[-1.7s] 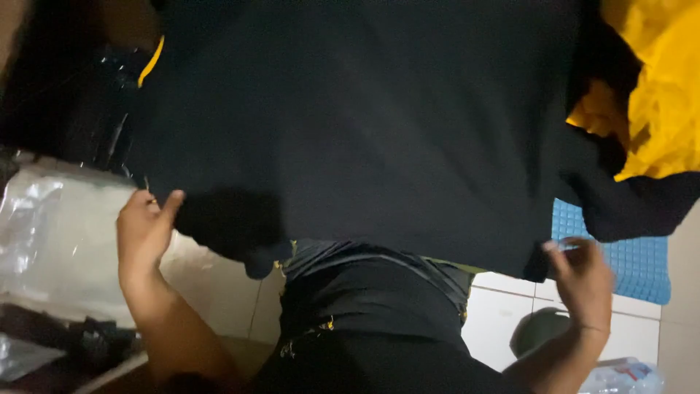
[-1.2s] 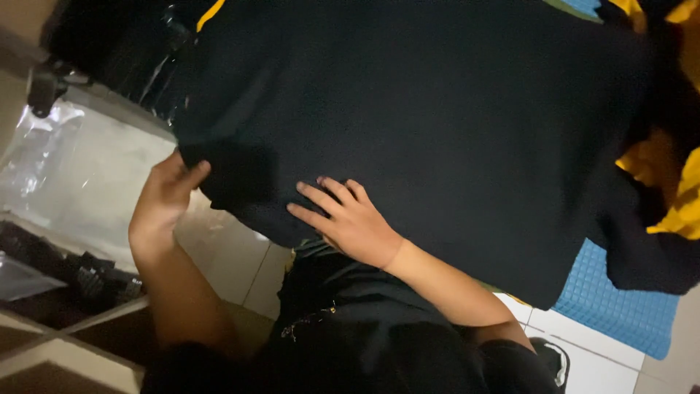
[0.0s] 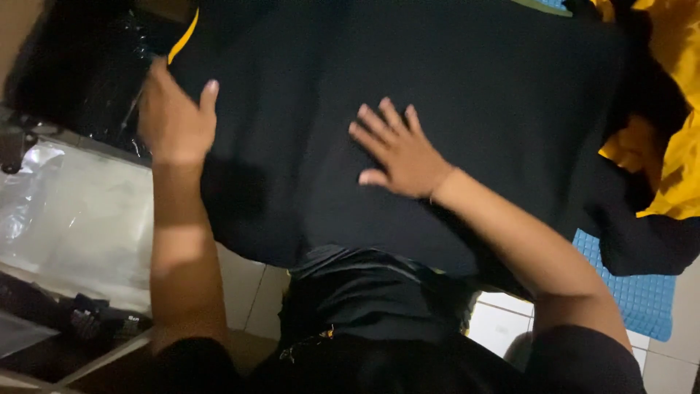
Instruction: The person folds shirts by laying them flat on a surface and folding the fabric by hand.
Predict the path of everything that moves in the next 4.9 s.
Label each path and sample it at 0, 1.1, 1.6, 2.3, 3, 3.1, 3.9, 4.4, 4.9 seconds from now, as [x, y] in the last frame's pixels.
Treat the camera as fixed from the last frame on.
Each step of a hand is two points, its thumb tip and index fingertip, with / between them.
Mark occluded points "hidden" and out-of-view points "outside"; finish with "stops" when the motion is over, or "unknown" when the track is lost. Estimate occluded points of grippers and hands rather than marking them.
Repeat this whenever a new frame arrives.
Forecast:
black T-shirt: [377, 120] [369, 127] [369, 124] [359, 111] [379, 103] [382, 102] [388, 106] [382, 116] [389, 119]
left hand: [211, 84]/[159, 60] outside outside outside outside [391, 9]/outside [284, 134]/[260, 94] [208, 75]/[186, 67] [410, 123]/[424, 86]
right hand: [361, 180]/[352, 127] [397, 29]/outside [396, 28]/outside [399, 24]/outside unknown

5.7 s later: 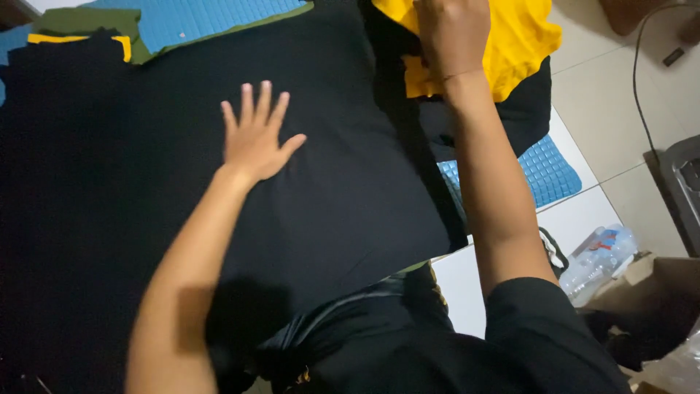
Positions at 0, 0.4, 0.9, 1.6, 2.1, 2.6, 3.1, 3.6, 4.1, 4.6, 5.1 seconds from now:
yellow T-shirt: [505, 38] [526, 25] [507, 48] [438, 65] [440, 102] [394, 108] [296, 103] [202, 169] [224, 168] [243, 184] [238, 165]
left hand: [302, 137]/[282, 95] [318, 128]/[301, 92] [315, 128]/[298, 90] [313, 128]/[299, 95] [294, 103]/[293, 60] [345, 172]/[345, 119] [221, 157]/[219, 133] [23, 256]/outside [113, 310]/[116, 289] [21, 223]/[6, 222] [27, 145]/[17, 134]
right hand: [416, 1]/outside outside/[448, 5] outside [536, 18]/outside [547, 96]/[545, 76] [438, 94]/[435, 84] [441, 116]/[467, 71] [332, 173]/[317, 153] [378, 14]/[374, 7] [344, 72]/[344, 32] outside

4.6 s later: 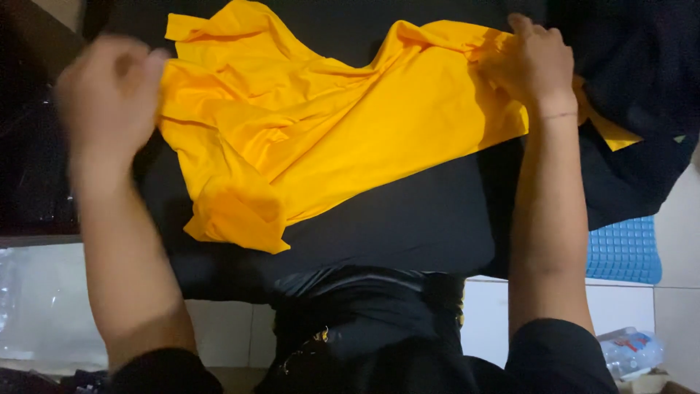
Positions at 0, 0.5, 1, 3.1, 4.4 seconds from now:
yellow T-shirt: [323, 126] [326, 99] [341, 77] [268, 104] [304, 90]
left hand: [157, 66]/[144, 59] outside unknown
right hand: [488, 62]/[512, 23] [562, 2]/outside outside outside outside

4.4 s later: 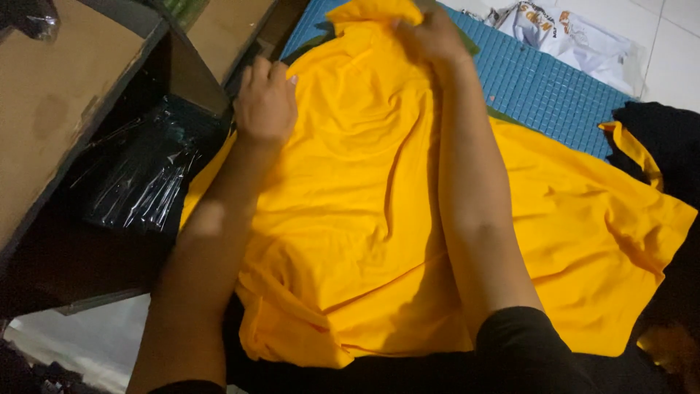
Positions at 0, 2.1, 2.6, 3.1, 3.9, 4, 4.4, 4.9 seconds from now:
yellow T-shirt: [405, 208] [405, 202] [397, 195] [418, 216] [411, 270] [410, 270] [421, 274] [416, 265]
left hand: [293, 76]/[281, 71] [278, 72]/[269, 81] [270, 64]/[260, 59] [305, 310]/[329, 291] [161, 313]/[161, 308] [169, 319]/[170, 297] [168, 301]/[170, 298] [346, 366]/[337, 347]

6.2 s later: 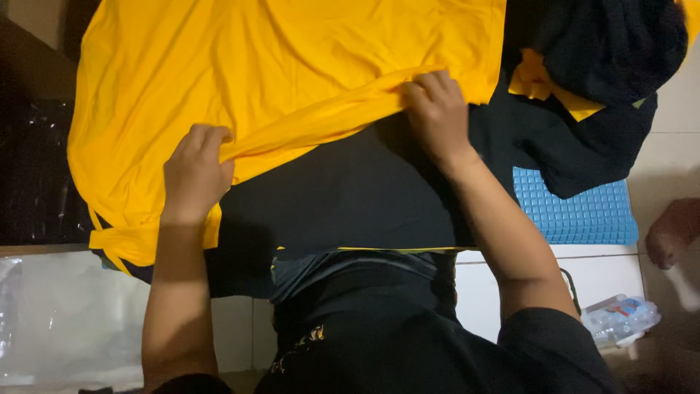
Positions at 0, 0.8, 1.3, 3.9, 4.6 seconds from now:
yellow T-shirt: [268, 77] [293, 131] [303, 128] [299, 121] [290, 115]
left hand: [225, 162]/[228, 137] [232, 300]/[223, 273] [169, 227]/[121, 235] [342, 91]/[337, 47] [200, 191]/[161, 165]
right hand: [399, 87]/[406, 90] [510, 229]/[508, 214] [292, 152]/[287, 140] unknown

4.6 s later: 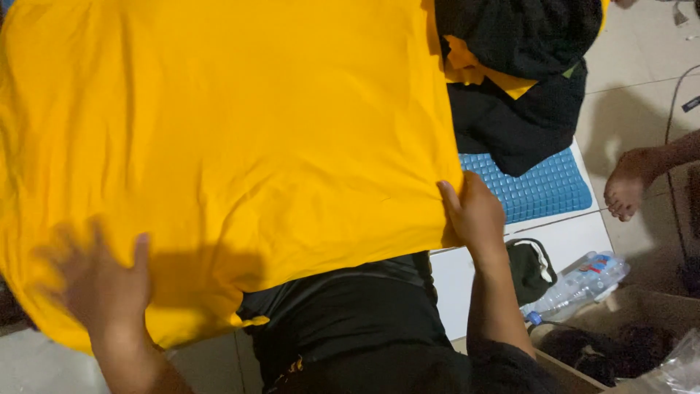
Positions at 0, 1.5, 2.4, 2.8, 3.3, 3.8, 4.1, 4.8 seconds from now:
yellow T-shirt: [230, 142] [248, 144] [248, 144] [248, 144] [248, 144] [248, 144] [248, 144] [239, 144]
black T-shirt: [520, 33] [520, 33] [520, 33] [520, 33] [497, 30] [543, 53] [420, 49] [508, 99]
left hand: [143, 242]/[94, 223] [151, 238]/[119, 211] [216, 115]/[191, 66] [384, 131]/[388, 79] [410, 135]/[416, 83] [408, 134]/[411, 89] [398, 96]/[363, 102] outside
right hand: [442, 182]/[460, 176] [452, 150]/[463, 128] [381, 88]/[390, 43] [487, 74]/[490, 60] [523, 15]/outside outside [458, 95]/[520, 34] [544, 105]/[559, 79]

